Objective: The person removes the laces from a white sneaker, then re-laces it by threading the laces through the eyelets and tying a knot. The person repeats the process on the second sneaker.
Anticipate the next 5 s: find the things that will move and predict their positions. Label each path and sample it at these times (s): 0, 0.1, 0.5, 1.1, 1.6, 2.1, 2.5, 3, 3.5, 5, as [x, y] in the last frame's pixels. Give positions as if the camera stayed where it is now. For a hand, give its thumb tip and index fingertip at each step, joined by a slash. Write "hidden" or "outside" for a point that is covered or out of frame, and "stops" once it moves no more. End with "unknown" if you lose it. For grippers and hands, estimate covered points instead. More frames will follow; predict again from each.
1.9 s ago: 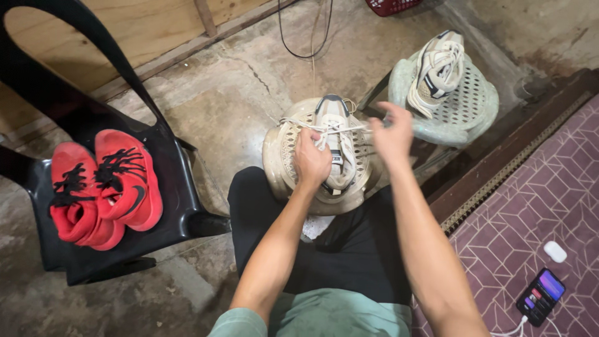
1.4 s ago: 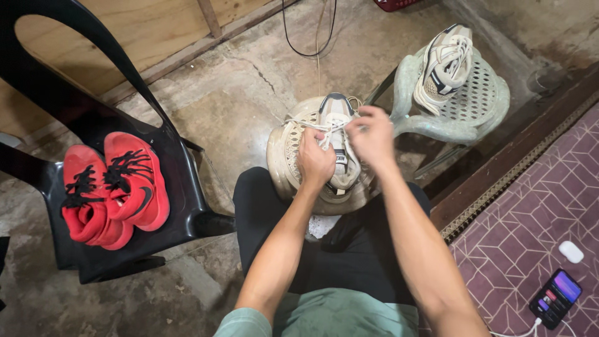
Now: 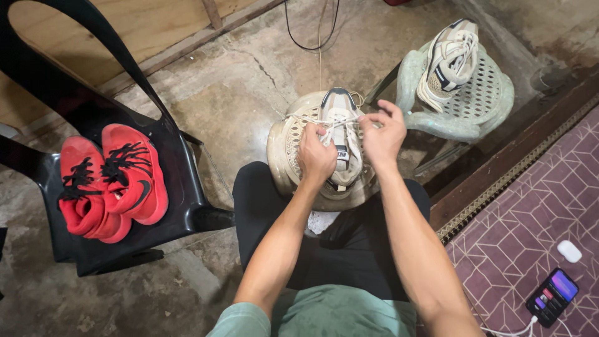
white shoelace: [337, 123] [337, 123] [337, 124] [336, 124] [342, 123] [350, 121] [350, 123] [338, 119] [350, 122] [339, 114]
left hand: [328, 137]/[320, 130] [328, 137]/[320, 130] [327, 135]/[311, 114] [327, 136]/[326, 124] [326, 135]/[326, 125] [348, 128]/[341, 119] [343, 120]/[342, 118] [318, 107]/[315, 95] [345, 122]/[343, 120] [327, 110]/[321, 93]
right hand: [363, 118]/[365, 116] [365, 121]/[367, 117] [358, 125]/[368, 104] [337, 137]/[337, 135] [349, 136]/[371, 103] [352, 133]/[363, 114] [351, 134]/[359, 117] [352, 135]/[356, 121] [354, 136]/[360, 119] [359, 136]/[361, 121]

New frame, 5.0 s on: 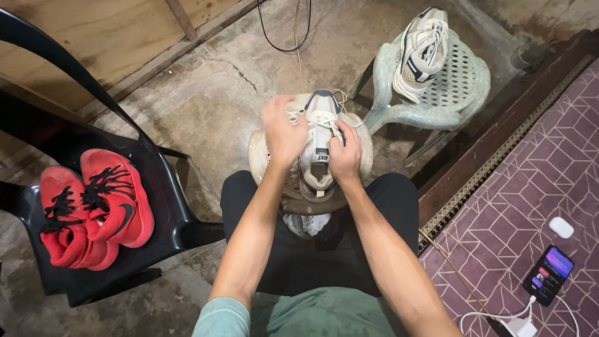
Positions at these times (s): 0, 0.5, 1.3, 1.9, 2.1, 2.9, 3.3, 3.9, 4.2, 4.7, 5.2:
white shoelace: [314, 119] [318, 122] [326, 127] [303, 116] [296, 115] [321, 121] [318, 123] [320, 121] [326, 124] [309, 124] [325, 123]
left hand: [300, 117]/[292, 101] [303, 110]/[303, 116] [324, 128]/[319, 127] [301, 115]/[288, 105] [321, 146]/[311, 123] [306, 138]/[301, 131] stops
right hand: [336, 138]/[337, 123] [334, 140]/[338, 123] [330, 140]/[342, 122] [335, 141]/[338, 126] [335, 136]/[337, 124] [348, 114]/[349, 112] [338, 120]/[340, 110] [354, 111]/[355, 112] [370, 113]/[380, 100] [320, 129]/[323, 128] [362, 117]/[368, 99]

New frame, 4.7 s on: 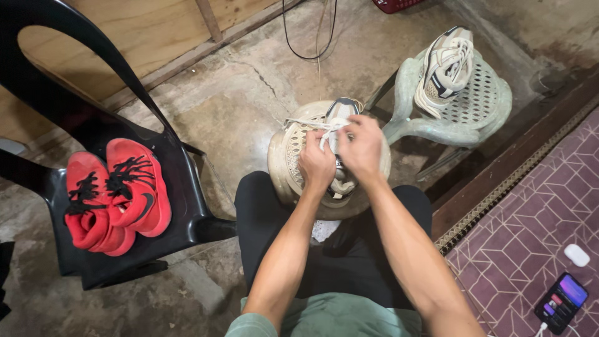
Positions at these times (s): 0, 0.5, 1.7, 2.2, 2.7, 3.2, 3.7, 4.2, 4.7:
white shoelace: [330, 126] [346, 126] [335, 124] [352, 125] [351, 126] [354, 129] [338, 118] [353, 127] [328, 116]
left hand: [326, 139]/[321, 132] [325, 140]/[321, 132] [326, 137]/[321, 129] [342, 125]/[342, 122] [343, 116]/[340, 114] [343, 128]/[343, 124] [320, 106]/[319, 108] [342, 125]/[340, 123] [300, 102]/[298, 102]
right hand: [341, 132]/[343, 131] [383, 123]/[391, 106] [343, 144]/[360, 117] [355, 138]/[357, 123] [358, 139]/[359, 128] stops

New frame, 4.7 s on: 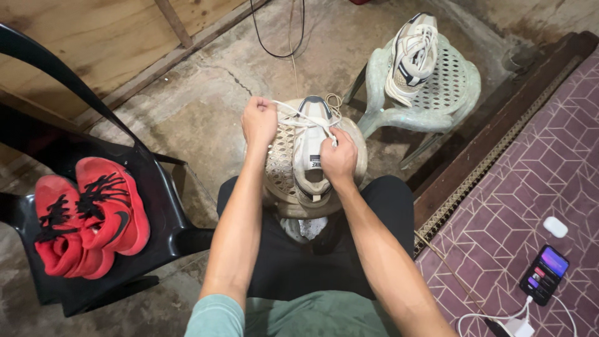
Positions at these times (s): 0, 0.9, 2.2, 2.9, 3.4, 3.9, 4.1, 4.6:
white shoelace: [301, 117] [300, 117] [318, 120] [303, 119] [304, 130] [328, 115] [359, 109] [318, 121]
left hand: [271, 105]/[269, 106] [265, 104]/[264, 103] [317, 125]/[317, 118] [292, 97]/[291, 93] [309, 139]/[302, 127] [309, 140]/[296, 117] [308, 140]/[298, 123] [308, 140]/[299, 122]
right hand: [330, 139]/[332, 129] [330, 136]/[331, 128] [328, 136]/[335, 121] [328, 139]/[328, 122] [313, 133]/[313, 122] [357, 109]/[357, 103] [414, 90]/[416, 88] [316, 135]/[326, 124]

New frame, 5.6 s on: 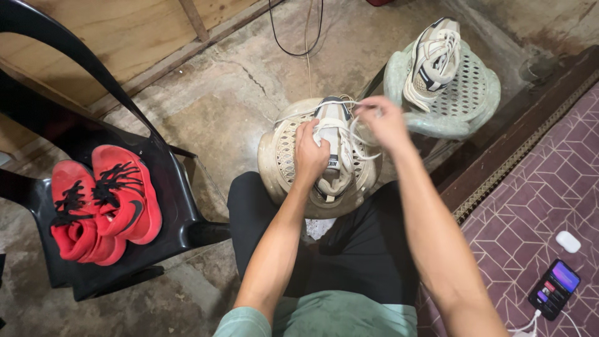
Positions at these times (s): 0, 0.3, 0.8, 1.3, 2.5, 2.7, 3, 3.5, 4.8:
white shoelace: [354, 125] [341, 113] [385, 109] [382, 107] [370, 120] [368, 132] [344, 125] [345, 122] [361, 119]
left hand: [323, 138]/[316, 119] [321, 138]/[313, 119] [318, 138]/[309, 117] [323, 136]/[310, 117] [348, 113]/[350, 115] [349, 116]/[346, 122] [342, 115]/[347, 118] [331, 127]/[332, 135] [342, 124]/[326, 93]
right hand: [358, 112]/[360, 104] [333, 129]/[341, 123] [414, 93]/[410, 86] [389, 99]/[391, 101] [379, 124]/[383, 122] [392, 126]/[422, 105] [352, 126]/[348, 121] [368, 121]/[365, 123] [370, 121]/[367, 125]

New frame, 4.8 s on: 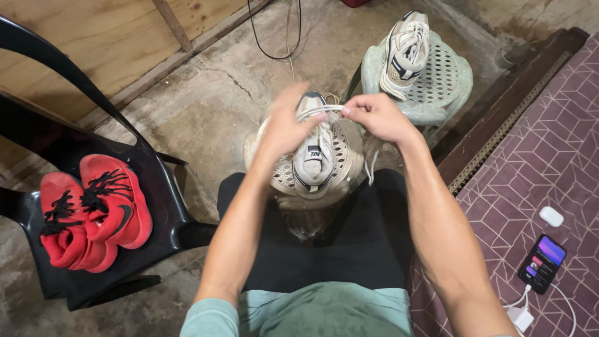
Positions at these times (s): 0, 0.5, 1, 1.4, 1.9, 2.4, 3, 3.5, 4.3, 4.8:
white sneaker: [314, 144] [314, 144] [314, 144] [314, 144] [314, 144] [308, 137] [313, 138] [305, 139] [437, 87] [471, 74]
white shoelace: [335, 110] [340, 95] [322, 88] [287, 105] [316, 116] [307, 139] [313, 138] [308, 144] [436, 99] [473, 76]
white sneaker: [405, 55] [405, 55] [405, 55] [405, 55] [405, 55] [405, 55] [405, 55] [405, 55] [405, 55] [448, 28]
left hand: [319, 117]/[302, 88] [339, 113]/[342, 105] [278, 74]/[292, 97] [268, 74]/[286, 97] [311, 100]/[324, 116] [324, 156]/[318, 159] [321, 159]/[314, 160] [301, 161]/[287, 145] [406, 126]/[398, 107] [436, 78]/[437, 48]
right hand: [345, 112]/[343, 117] [358, 72]/[353, 86] [377, 80]/[366, 86] [326, 132]/[318, 126] [318, 116]/[320, 114] [314, 125]/[312, 121] [316, 131]/[317, 123] [327, 133]/[326, 127] [434, 131]/[443, 109] [477, 94]/[487, 83]

